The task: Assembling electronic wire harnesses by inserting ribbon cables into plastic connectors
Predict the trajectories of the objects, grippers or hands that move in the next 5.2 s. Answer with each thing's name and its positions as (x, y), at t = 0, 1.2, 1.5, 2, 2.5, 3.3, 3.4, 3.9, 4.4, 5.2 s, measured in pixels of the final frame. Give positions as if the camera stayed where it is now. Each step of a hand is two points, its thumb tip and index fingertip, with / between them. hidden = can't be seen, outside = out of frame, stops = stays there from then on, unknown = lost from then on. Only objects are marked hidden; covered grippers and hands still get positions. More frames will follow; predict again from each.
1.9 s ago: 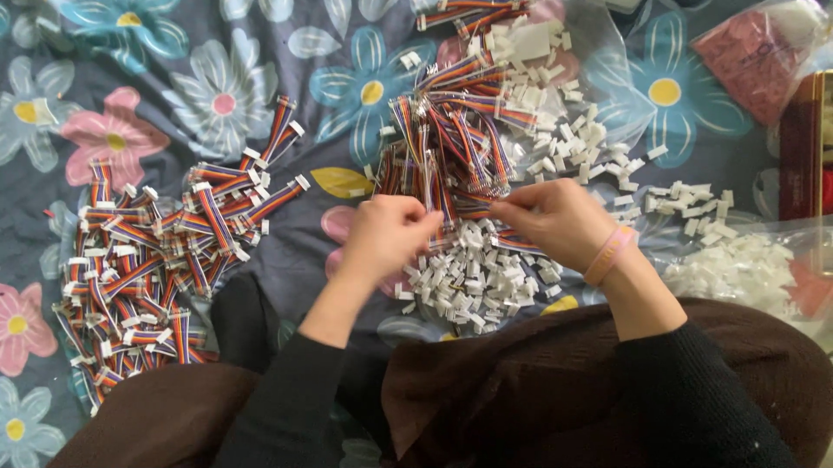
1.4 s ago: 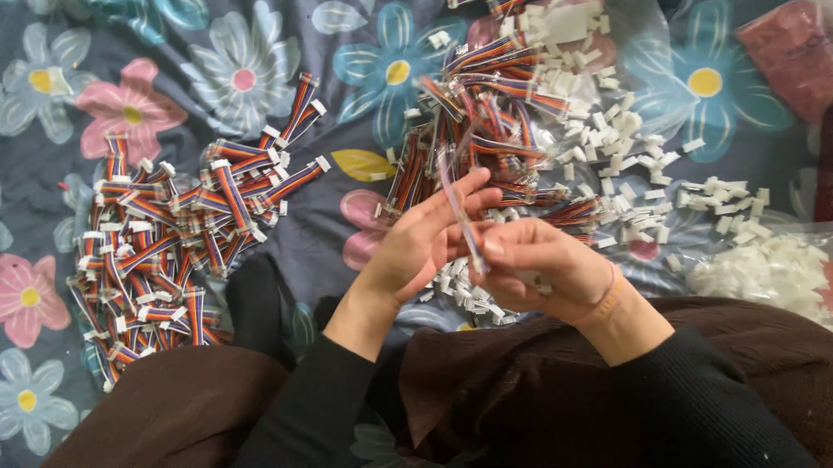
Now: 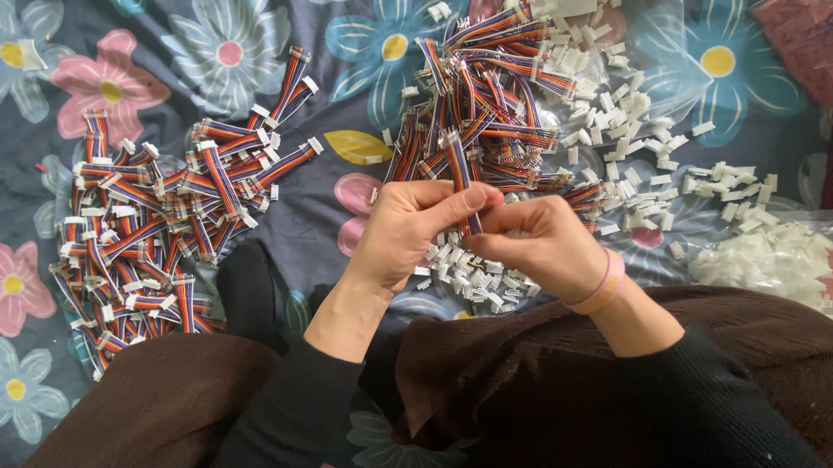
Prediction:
striped ribbon cable: (462, 182) (483, 181) (454, 216) (446, 233) (451, 238) (453, 235) (452, 238) (447, 242) (445, 243) (441, 238)
handful of white plastic connectors: hidden (537, 221) (538, 226) (532, 241) (535, 256) (542, 249) (542, 249) (558, 246) (557, 246) (551, 248)
left hand: (485, 192)/(493, 189) (500, 168)/(505, 191) (485, 212)/(491, 229) (482, 235)/(491, 239) (492, 245)/(498, 253) (498, 236)/(504, 244) (497, 239)/(503, 244) (486, 238)/(486, 251) (488, 238)/(484, 251) (479, 241)/(480, 249)
right hand: (472, 243)/(468, 245) (546, 178)/(493, 169) (517, 189)/(502, 185) (503, 220)/(486, 195) (493, 229)/(476, 222) (501, 225)/(488, 218) (501, 225)/(489, 216) (512, 226)/(502, 215) (512, 230)/(502, 217) (499, 232)/(491, 217)

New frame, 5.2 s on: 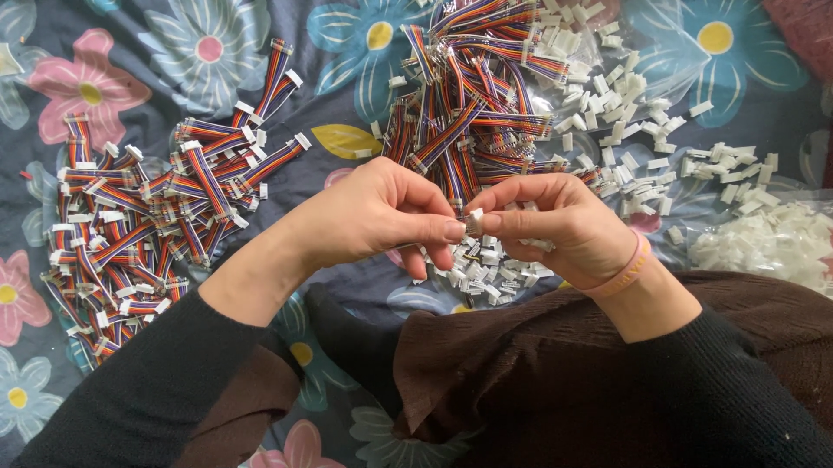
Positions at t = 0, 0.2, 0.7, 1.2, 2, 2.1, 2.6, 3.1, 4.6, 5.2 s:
striped ribbon cable: (423, 234) (422, 231) (422, 226) (423, 226) (416, 223) (416, 220) (414, 216) hidden (264, 151) (264, 151)
striped ribbon cable: (445, 137) (445, 137) (445, 137) (445, 137) (445, 137) (445, 137) (445, 137) (445, 137) (470, 232) (466, 204)
handful of white plastic connectors: (536, 239) (533, 235) (519, 212) (523, 221) (514, 215) (515, 215) (511, 215) hidden hidden (523, 200)
white plastic connector: (475, 221) (474, 218) (469, 213) (472, 216) (465, 218) (466, 216) (464, 212) hidden (304, 152) (304, 152)
left hand: (461, 235)/(463, 244) (459, 233)/(461, 242) (463, 231)/(463, 245) (464, 209)/(462, 236) (448, 221)/(442, 249) (445, 211)/(444, 245) (439, 213)/(439, 219) (330, 188)/(319, 194) (499, 210)/(512, 219) (489, 190)/(497, 195)
right hand: (482, 225)/(475, 210) (480, 220)/(476, 209) (470, 219)/(470, 210) (471, 219)/(473, 209) (466, 221)/(468, 212) (468, 221)/(469, 210) (465, 215)/(465, 206) (491, 176)/(490, 171) (498, 171)/(482, 176) (527, 165)/(486, 153)

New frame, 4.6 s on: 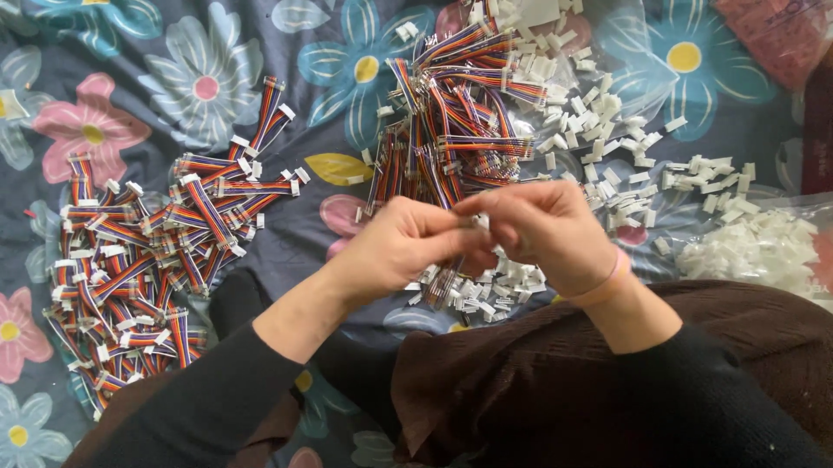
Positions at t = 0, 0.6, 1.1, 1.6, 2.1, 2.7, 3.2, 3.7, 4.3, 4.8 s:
striped ribbon cable: (456, 260) (452, 233) (434, 235) (425, 241) (409, 251) (410, 248) (410, 244) (412, 240) (316, 207) (235, 180)
handful of white plastic connectors: hidden (510, 223) (511, 230) (516, 245) (523, 252) (518, 246) (507, 234) (509, 231) (554, 203) hidden
white plastic connector: hidden hidden (477, 211) (475, 224) (466, 229) (461, 233) (457, 234) (460, 229) (353, 195) (270, 168)
left hand: (485, 235)/(498, 244) (474, 217)/(483, 221) (468, 225)/(478, 231) (468, 239)/(478, 243) (449, 246)/(452, 255) (447, 249)/(452, 253) (447, 248)/(452, 262) (446, 238)/(447, 267) (360, 185)/(349, 186) (477, 209)/(465, 238)
right hand: (483, 198)/(468, 203) (511, 190)/(472, 178) (482, 222)/(473, 197) (476, 229)/(462, 216) (479, 231)/(468, 216) (472, 237)/(464, 222) (460, 242)/(460, 229) (463, 231)/(463, 218) (547, 138)/(522, 153) (456, 239)/(457, 242)

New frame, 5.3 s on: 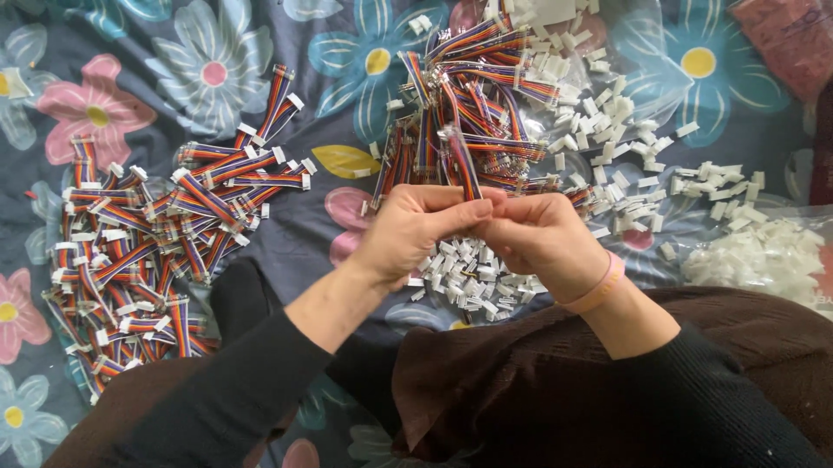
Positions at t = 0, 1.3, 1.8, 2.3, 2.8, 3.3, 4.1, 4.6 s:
striped ribbon cable: (462, 172) (455, 229) (456, 239) (459, 240) (454, 241) (439, 246) stops
handful of white plastic connectors: hidden (537, 233) (539, 242) (535, 247) (533, 248) (545, 254) stops
white plastic connector: hidden hidden hidden (518, 221) (497, 225) (487, 228) stops
left hand: (489, 203)/(499, 194) (486, 213)/(492, 227) (493, 237)/(495, 249) (491, 233)/(493, 245) (490, 240)/(490, 252) (477, 248)/(477, 261) stops
right hand: (477, 229)/(475, 239) (513, 200)/(498, 190) (502, 196)/(491, 192) (496, 227)/(475, 206) (488, 242)/(482, 214) (492, 230)/(485, 219) stops

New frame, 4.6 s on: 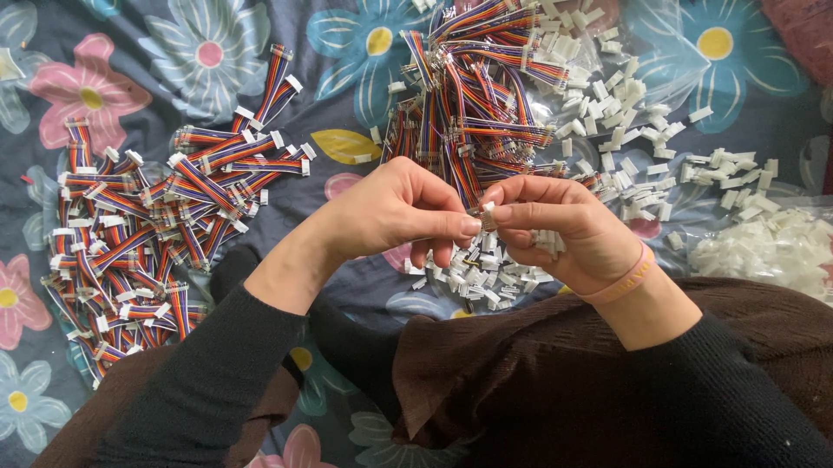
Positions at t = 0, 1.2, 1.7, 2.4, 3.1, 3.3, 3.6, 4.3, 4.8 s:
striped ribbon cable: (436, 230) (433, 229) (430, 230) (431, 227) (431, 226) (435, 221) (433, 217) (428, 211) (440, 204)
handful of white plastic connectors: (548, 241) (546, 240) (539, 229) (527, 209) (530, 207) (532, 206) (534, 207) (524, 210) (529, 206)
left hand: (475, 235)/(472, 246) (471, 230)/(468, 243) (472, 240)/(473, 246) (471, 228)/(470, 235) (469, 223)/(472, 233) (476, 221)/(477, 234) (480, 217)/(484, 246) (465, 194)/(457, 221) (468, 181)/(460, 186)
right hand: (496, 217)/(492, 205) (497, 215)/(489, 201) (492, 219)/(488, 207) (485, 216)/(483, 205) (487, 213)/(489, 204) (490, 206)/(493, 199) (488, 210)/(491, 198) (480, 207)/(483, 198) (488, 203)/(489, 193)

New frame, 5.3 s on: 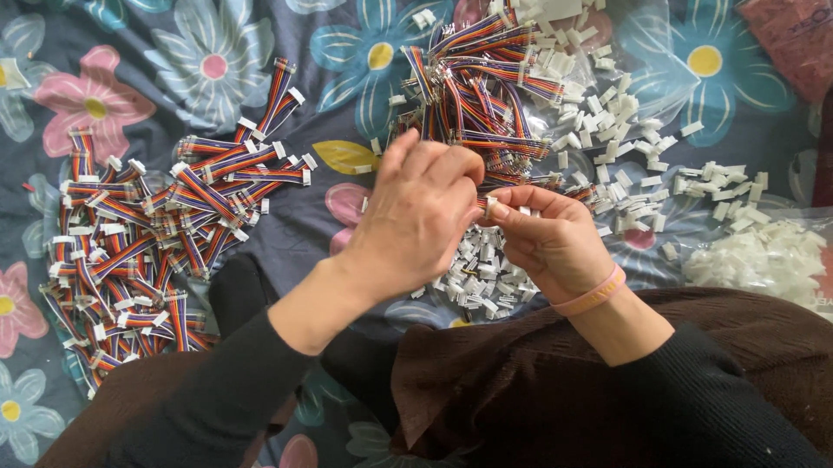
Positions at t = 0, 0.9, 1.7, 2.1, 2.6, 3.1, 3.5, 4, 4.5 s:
striped ribbon cable: (445, 208) (296, 167) stops
striped ribbon cable: hidden hidden (460, 211) (464, 184) (456, 197) (458, 261) (464, 236) (463, 220) (457, 218)
handful of white plastic connectors: (527, 213) (538, 236) hidden hidden hidden hidden hidden (534, 240) (536, 244)
white plastic connector: (491, 205) (323, 140) stops
left hand: (480, 214)/(469, 202) (397, 199)/(377, 183) (463, 212)/(439, 235) (480, 203)/(493, 209) (453, 158)/(477, 150) (503, 232)/(515, 240) (493, 220)/(494, 235) (488, 204)/(497, 218) (486, 200)/(490, 218)
right hand: (494, 211)/(495, 203) (512, 174)/(493, 187) (456, 256)/(444, 262) (470, 238)/(470, 247) (472, 248)/(470, 257) (498, 194)/(483, 203) (502, 193)/(500, 193) (503, 203)/(495, 181) (499, 198)/(482, 189)

